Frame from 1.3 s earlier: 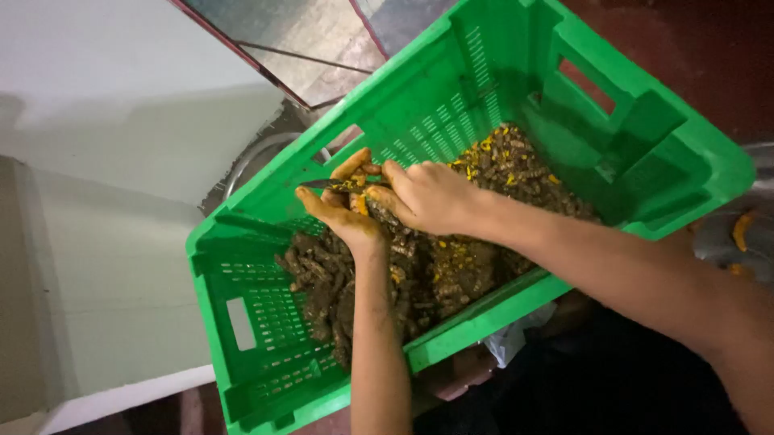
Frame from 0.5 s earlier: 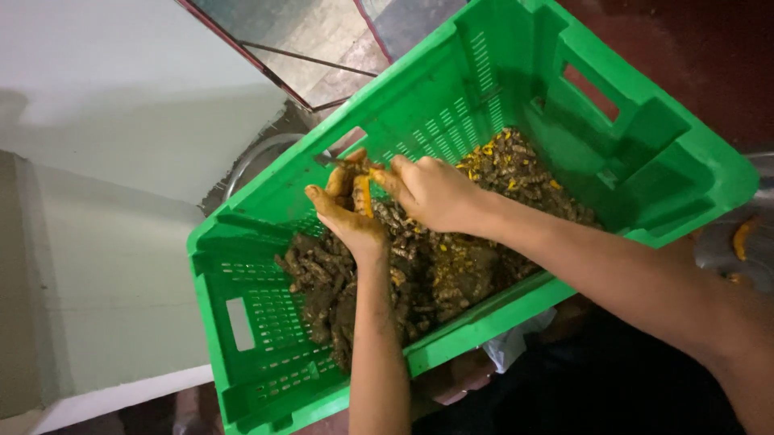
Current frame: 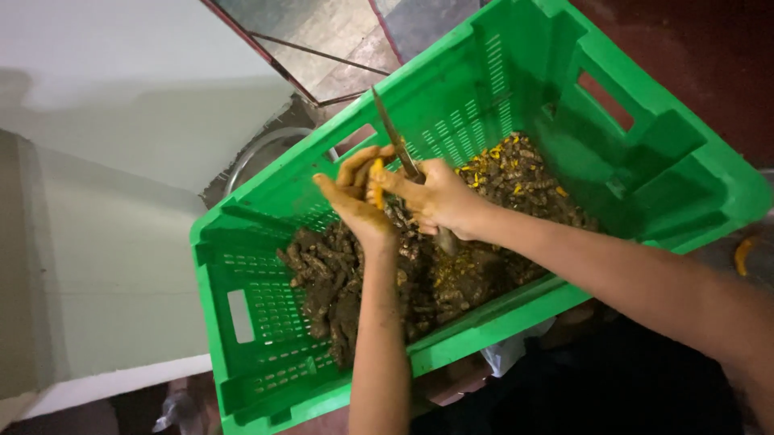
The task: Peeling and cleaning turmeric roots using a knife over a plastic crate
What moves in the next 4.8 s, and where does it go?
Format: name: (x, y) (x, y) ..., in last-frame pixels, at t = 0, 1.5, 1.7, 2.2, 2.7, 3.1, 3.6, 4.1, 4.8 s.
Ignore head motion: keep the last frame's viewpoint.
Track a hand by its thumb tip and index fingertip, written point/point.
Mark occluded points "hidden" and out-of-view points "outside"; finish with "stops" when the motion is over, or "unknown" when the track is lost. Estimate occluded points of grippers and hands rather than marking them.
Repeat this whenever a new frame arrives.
kitchen knife: (409, 167) (376, 212) (374, 210) (378, 184) (375, 205) (376, 205) (375, 201) (373, 207) (378, 188)
left hand: (310, 180)/(374, 145) (328, 169)/(373, 155) (332, 170)/(369, 158) (349, 166)/(363, 139) (350, 170)/(358, 145) (362, 167)/(375, 156) (350, 173)/(367, 145) (331, 172)/(367, 147) (327, 175)/(369, 146)
right hand: (376, 173)/(397, 195) (381, 224)/(399, 195) (380, 223)/(397, 191) (374, 204)/(389, 193) (383, 218)/(390, 183) (377, 218)/(394, 181) (381, 218)/(394, 182) (380, 218)/(396, 181) (385, 202)/(401, 174)

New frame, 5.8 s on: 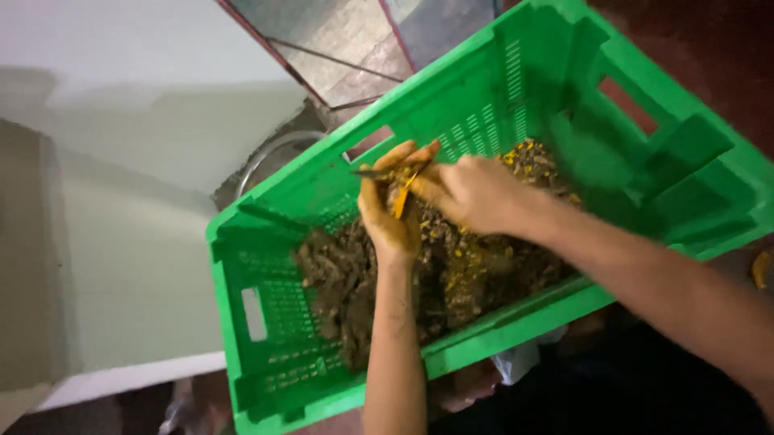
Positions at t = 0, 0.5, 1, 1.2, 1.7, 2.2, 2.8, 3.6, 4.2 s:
kitchen knife: (411, 173) (438, 158) (443, 160) (445, 155) (429, 167) (397, 208) (397, 210) (411, 188) (398, 214)
short turmeric root: (400, 196) (405, 183) (401, 179) (407, 180) (397, 184) (391, 190) stops
left hand: (361, 173)/(409, 147) (353, 162)/(407, 127) (356, 166)/(411, 139) (352, 171)/(416, 136) (334, 182)/(392, 143) (340, 175)/(388, 147) (335, 178)/(379, 141) (352, 171)/(382, 140) (353, 169)/(388, 146)
right hand: (409, 180)/(434, 196) (419, 167)/(432, 195) (411, 168)/(434, 192) (411, 168)/(440, 192) (408, 176)/(418, 176) (406, 213)/(418, 182) (401, 225)/(415, 178) (397, 204)/(418, 168) (398, 229)/(416, 190)

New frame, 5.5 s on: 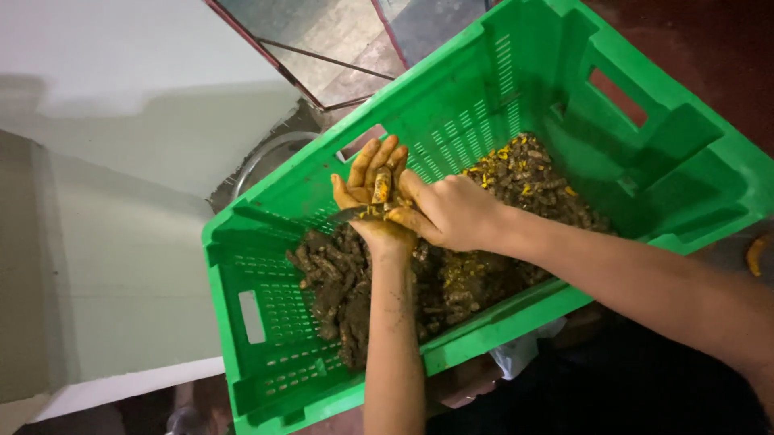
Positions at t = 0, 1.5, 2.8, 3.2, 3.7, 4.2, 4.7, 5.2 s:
kitchen knife: (392, 210) (409, 170) (397, 182) (425, 139) (427, 163) (393, 211) stops
left hand: (335, 177)/(375, 144) (358, 170)/(382, 148) (338, 174)/(384, 143) (333, 172)/(385, 137) (334, 176)/(385, 143) (316, 181)/(374, 140) (316, 178)/(354, 141) (325, 176)/(367, 134)
right hand: (395, 220)/(404, 190) (394, 180)/(406, 159) (399, 192)/(420, 160) (425, 143)/(431, 162) (400, 181)/(409, 194) (395, 214)/(413, 204) (396, 220)/(413, 200) (395, 219)/(415, 198)

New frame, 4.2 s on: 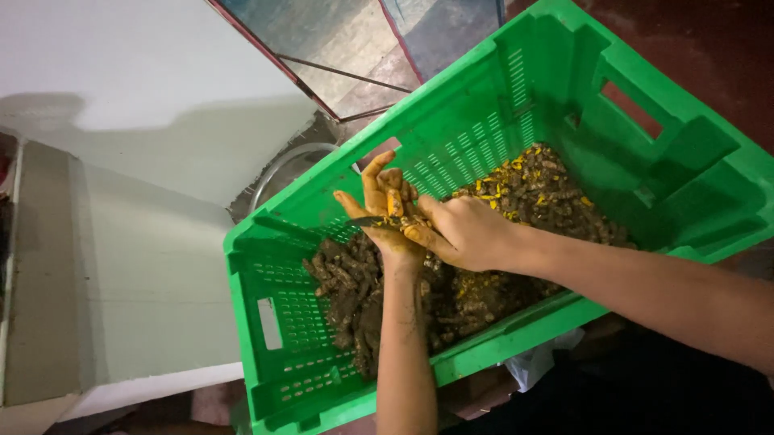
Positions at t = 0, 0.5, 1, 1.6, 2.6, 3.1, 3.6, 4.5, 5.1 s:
kitchen knife: (408, 222) (408, 223) (408, 218) (405, 229) (403, 228) (406, 208) (408, 216) (418, 194) (432, 180)
short turmeric root: (394, 205) (396, 201) (398, 205) (389, 203) (399, 201) (397, 196) (406, 197) (413, 206) (423, 203)
left hand: (334, 194)/(389, 154) (334, 191)/(370, 155) (343, 189)/(382, 148) (380, 189)/(374, 160) (387, 187)/(393, 172) (387, 185)/(390, 162) (396, 185)/(398, 169) (403, 186)/(416, 165) (406, 186)/(414, 150)
right hand: (409, 226)/(427, 215) (410, 231)/(426, 212) (409, 230)/(428, 209) (407, 241)/(420, 213) (403, 240)/(424, 208) (408, 219)/(419, 197) (408, 229)/(423, 202) (416, 203)/(451, 206) (415, 186)/(427, 210)

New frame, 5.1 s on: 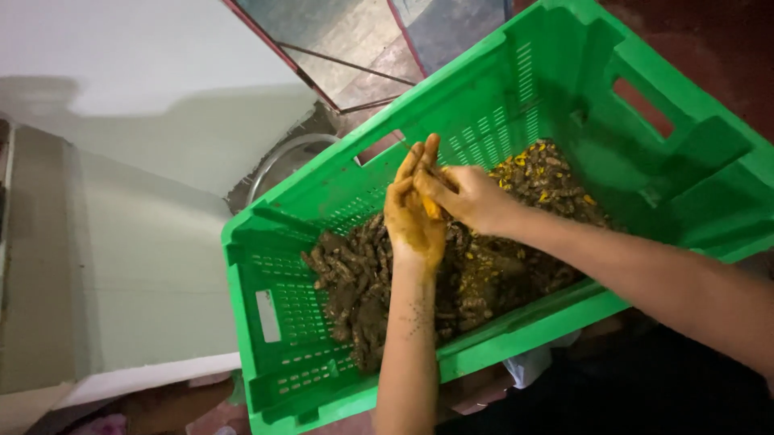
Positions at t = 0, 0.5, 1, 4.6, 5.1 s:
kitchen knife: (438, 176) (461, 150) (469, 118) hidden hidden
short turmeric root: (428, 199) (435, 153) (433, 165) hidden hidden
left hand: (412, 182)/(420, 145) (428, 168)/(441, 168) (422, 175)/(447, 177) (380, 240)/(392, 215) (381, 211)/(381, 204)
right hand: (421, 183)/(432, 207) (434, 159)/(445, 160) (458, 134)/(479, 115) unknown

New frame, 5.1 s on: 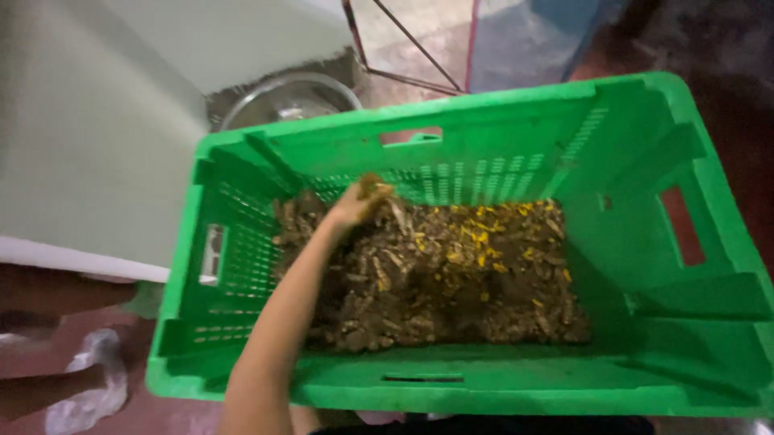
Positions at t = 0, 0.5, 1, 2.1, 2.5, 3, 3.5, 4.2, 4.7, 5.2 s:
kitchen knife: hidden hidden (473, 201) (520, 186) (460, 213) (456, 226) (471, 207) (484, 181) (464, 193) (449, 231)
long turmeric root: (397, 213) (436, 191) (468, 194) (489, 206) (452, 188) (462, 192) (460, 192) (458, 198) (453, 205) (448, 194)
left hand: (390, 194)/(391, 186) (436, 150)/(451, 111) (466, 159)/(485, 126) (465, 163)/(476, 157) (441, 148)/(466, 150) (462, 162)/(483, 134) (447, 159)/(454, 129) (456, 164)/(469, 139) (453, 167)/(465, 144) (449, 163)/(461, 135)

